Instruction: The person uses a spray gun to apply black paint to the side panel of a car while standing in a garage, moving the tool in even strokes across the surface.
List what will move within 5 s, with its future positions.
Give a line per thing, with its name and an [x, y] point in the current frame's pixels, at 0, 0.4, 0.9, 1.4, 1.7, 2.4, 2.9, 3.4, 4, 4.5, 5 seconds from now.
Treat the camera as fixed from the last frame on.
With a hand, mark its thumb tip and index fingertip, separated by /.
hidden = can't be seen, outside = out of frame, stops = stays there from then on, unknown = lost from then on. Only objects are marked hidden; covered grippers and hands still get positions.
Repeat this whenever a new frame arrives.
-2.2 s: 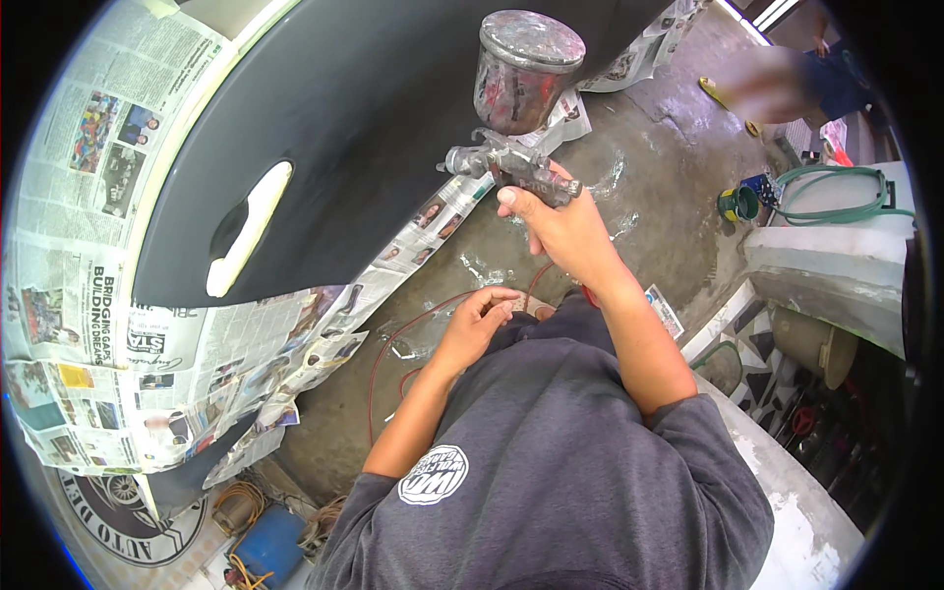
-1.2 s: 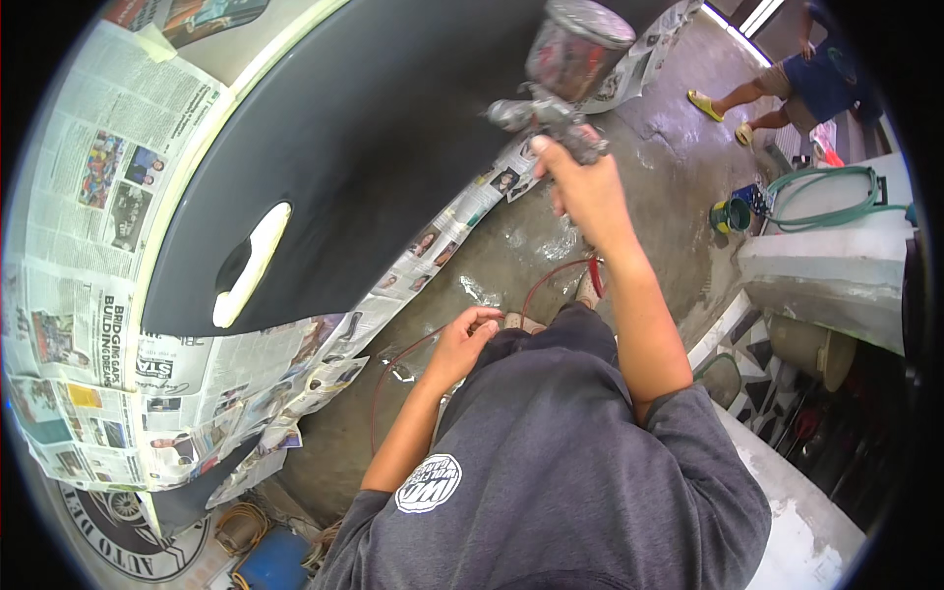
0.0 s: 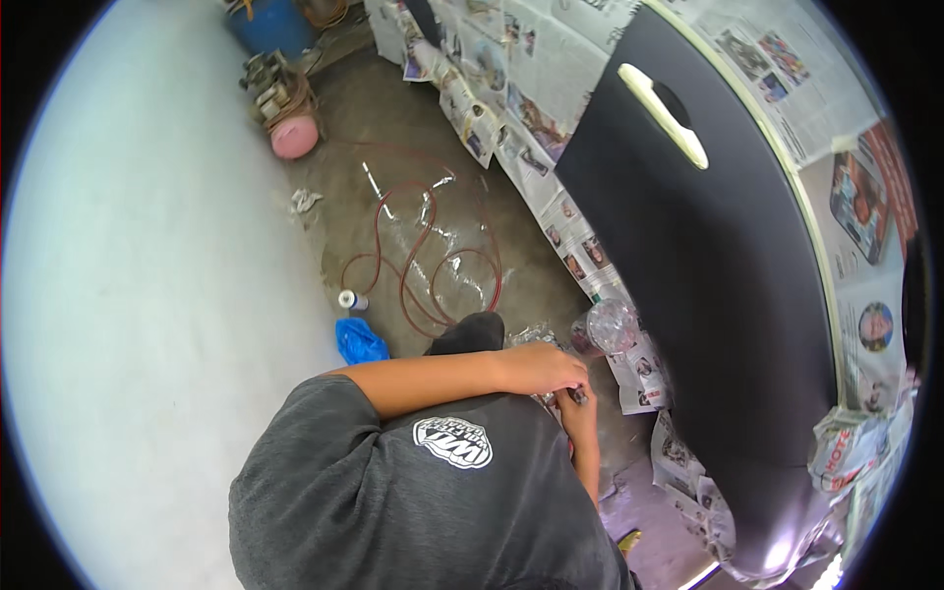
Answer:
metal spray gun with paint cup: [584, 351] [565, 312] [516, 215] [455, 110] [444, 90] [424, 49] [392, 11] [393, 14] outside outside outside
red air hose: [435, 265] [413, 244] [387, 180] [368, 130] [373, 105] [357, 72] [355, 40] [364, 31] outside [322, 3] [335, 7]
left hand: [568, 391]/[580, 386] [553, 352]/[565, 345] [472, 233]/[486, 221] [347, 167]/[358, 172] [331, 126]/[337, 133] [325, 54]/[333, 64] [316, 30]/[324, 32] [333, 13]/[340, 18] outside [350, 1]/[355, 7] [340, 9]/[339, 13]
right hand: [557, 385]/[559, 382] [542, 353]/[543, 349] [502, 243]/[507, 220] [438, 127]/[443, 133] [428, 104]/[432, 112] [408, 59]/[410, 66] [379, 18]/[378, 27] [379, 21]/[380, 24] outside outside outside

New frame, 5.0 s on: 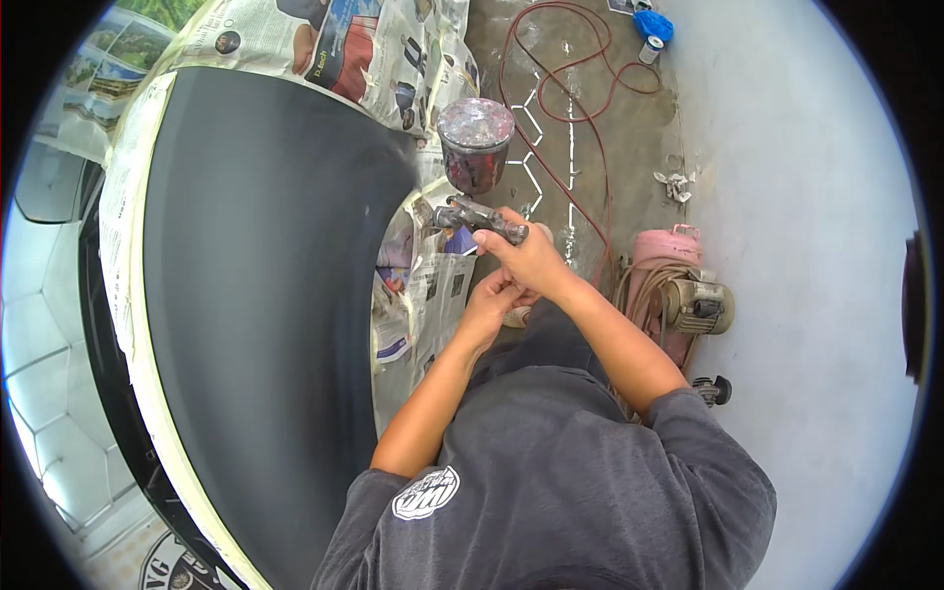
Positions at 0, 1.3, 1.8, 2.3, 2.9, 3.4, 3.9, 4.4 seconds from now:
metal spray gun with paint cup: [474, 184] [456, 238] [487, 178] [459, 179] [475, 131] [472, 152] [464, 218] [479, 340]
red air hose: [568, 81] [563, 102] [570, 102] [550, 78] [542, 69] [534, 76] [520, 99] [514, 193]
left hand: [525, 282]/[533, 276] [543, 312]/[548, 302] [525, 360]/[527, 334] [526, 382]/[523, 354] unknown
right hand: [475, 236]/[481, 227] [483, 288]/[490, 273] [496, 226]/[502, 226] [484, 228]/[488, 224] [498, 192]/[505, 187] [505, 217]/[506, 200] [511, 284]/[499, 256] [504, 396]/[498, 366]

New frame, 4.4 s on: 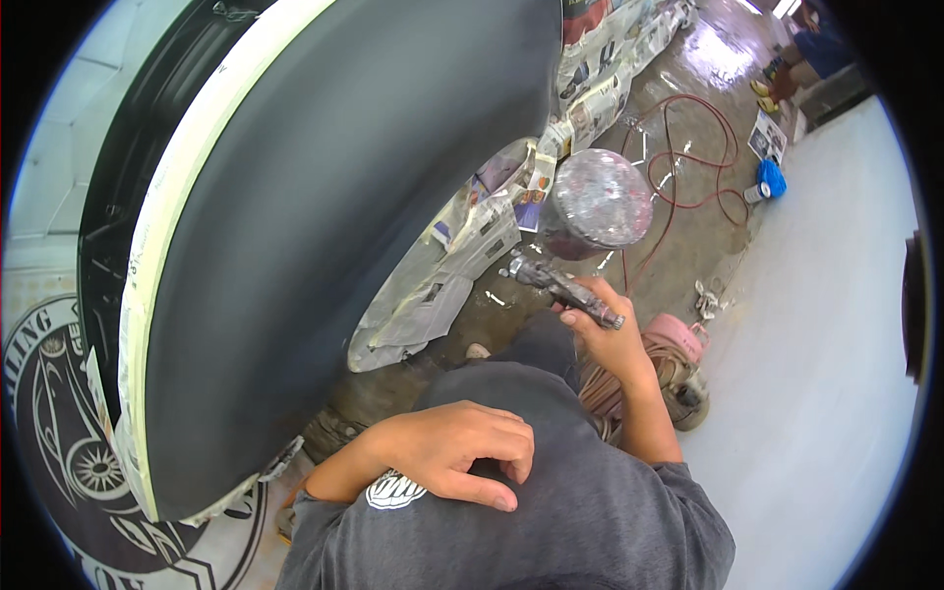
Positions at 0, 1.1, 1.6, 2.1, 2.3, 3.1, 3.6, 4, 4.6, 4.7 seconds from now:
metal spray gun with paint cup: [574, 248] [597, 240] [521, 302] [533, 268] [566, 238] [605, 212] [485, 372] [492, 387] [466, 386] [478, 371]
red air hose: [681, 159] [675, 202] [666, 209] [676, 204] [680, 200] [672, 205] [612, 240] [583, 262] [555, 273] [545, 297]
left hand: [512, 507]/[512, 479] [451, 507]/[452, 492] [457, 510]/[458, 495] [462, 508]/[463, 491] [463, 504]/[463, 488] [455, 490]/[457, 473] [459, 505]/[457, 490] [459, 516]/[457, 500] [448, 516]/[448, 499] [448, 511]/[449, 496]
right hand: [561, 310]/[570, 282] [561, 279]/[564, 275] [498, 349]/[514, 331] [504, 315]/[515, 304] [532, 275]/[536, 273] [568, 246]/[573, 243] [493, 404]/[487, 389] [494, 413]/[484, 402] [480, 416]/[471, 406] [477, 409]/[477, 400]

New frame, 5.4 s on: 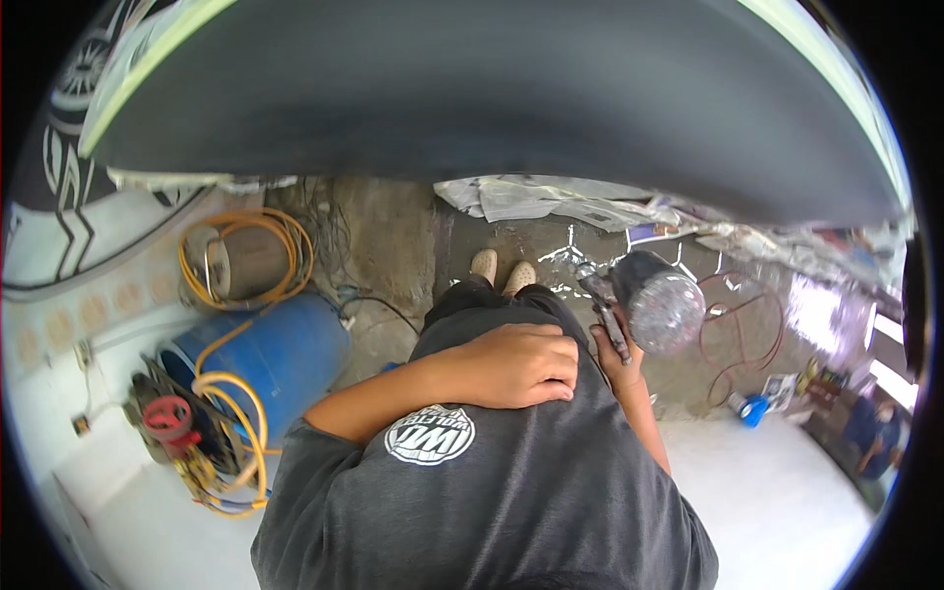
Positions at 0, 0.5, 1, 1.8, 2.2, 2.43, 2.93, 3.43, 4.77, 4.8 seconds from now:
metal spray gun with paint cup: [634, 302] [556, 302] [532, 319] [465, 300] [448, 294] [513, 325] [495, 308] [572, 329] [583, 337] [572, 328]
red air hose: [733, 327] [759, 336] [739, 349] [708, 356] [699, 367] [701, 365] [693, 368] [705, 381] [698, 406] [696, 405]
left hand: [568, 398]/[561, 390] [554, 420]/[552, 411] unknown
right hand: [589, 331]/[603, 313] [558, 341]/[575, 311] [536, 346]/[550, 326] [465, 347]/[477, 323] [439, 342]/[459, 324] [464, 350]/[490, 344] [439, 347]/[467, 335] [502, 347]/[527, 344] [502, 353]/[527, 351] [491, 350]/[518, 347]

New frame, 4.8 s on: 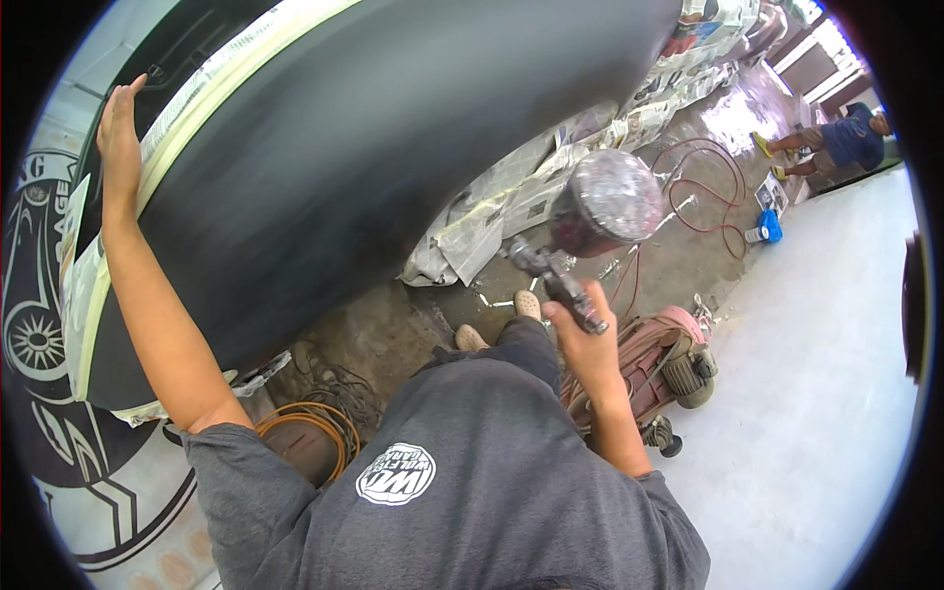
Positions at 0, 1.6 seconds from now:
metal spray gun with paint cup: [580, 236] [600, 218]
right hand: [544, 306]/[560, 290] [573, 275]/[578, 268]

